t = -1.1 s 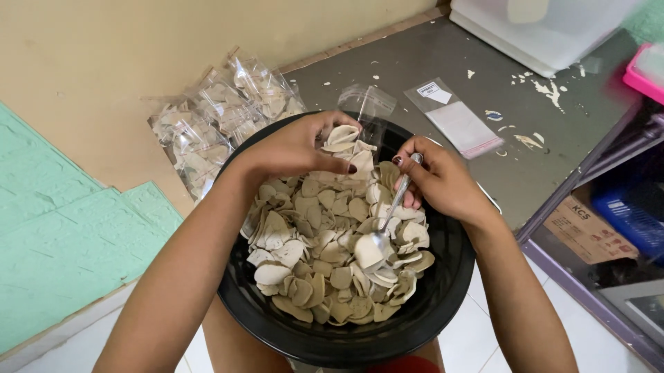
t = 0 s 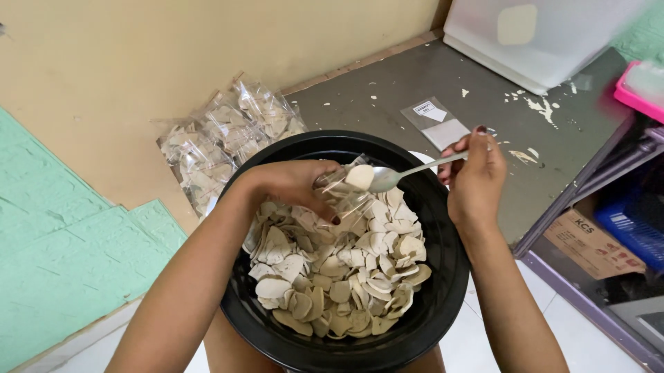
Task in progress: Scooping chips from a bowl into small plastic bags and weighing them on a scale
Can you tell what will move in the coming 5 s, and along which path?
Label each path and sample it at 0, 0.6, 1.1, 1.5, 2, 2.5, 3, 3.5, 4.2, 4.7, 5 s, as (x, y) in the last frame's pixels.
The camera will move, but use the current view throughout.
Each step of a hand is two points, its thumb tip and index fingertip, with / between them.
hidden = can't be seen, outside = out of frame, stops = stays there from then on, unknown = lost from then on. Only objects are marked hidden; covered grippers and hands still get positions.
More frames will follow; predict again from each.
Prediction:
metal spoon: (415, 170) (425, 131) (417, 149) (471, 128) (415, 178) (532, 164) (495, 204) hidden hidden hidden hidden
small clear plastic bag of chips: (340, 195) (348, 173) (348, 156) (349, 139) (355, 136) (478, 121) (442, 174) (431, 173) stops
large black bowl of chips: (342, 252) (342, 252) (342, 252) (342, 252) (342, 252) (333, 248) stops
left hand: (335, 226)/(344, 187) (347, 202)/(352, 174) (353, 187)/(349, 153) (356, 166)/(350, 135) (360, 169)/(351, 107) (348, 167)/(337, 130) (336, 175)/(333, 146) (332, 177)/(329, 151) (332, 179)/(329, 155) stops
right hand: (481, 133)/(460, 147) (515, 139)/(478, 137) (495, 129)/(457, 141) (535, 77)/(499, 100) (380, 127)/(382, 125) (516, 106)/(507, 113) (452, 165)/(447, 168) (433, 162)/(431, 161) (463, 230)/(465, 207) (466, 219)/(458, 206) (462, 228)/(459, 209)

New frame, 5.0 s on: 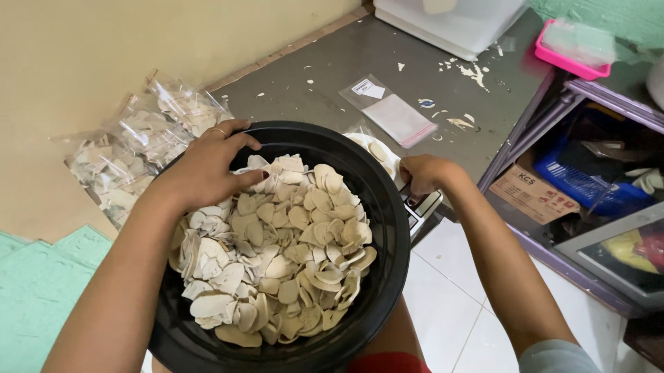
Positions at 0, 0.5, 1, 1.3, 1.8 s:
right hand: (412, 202)/(408, 183) (411, 206)/(407, 184) (412, 203)/(408, 178) (392, 142)/(405, 149) (363, 131)/(386, 149)

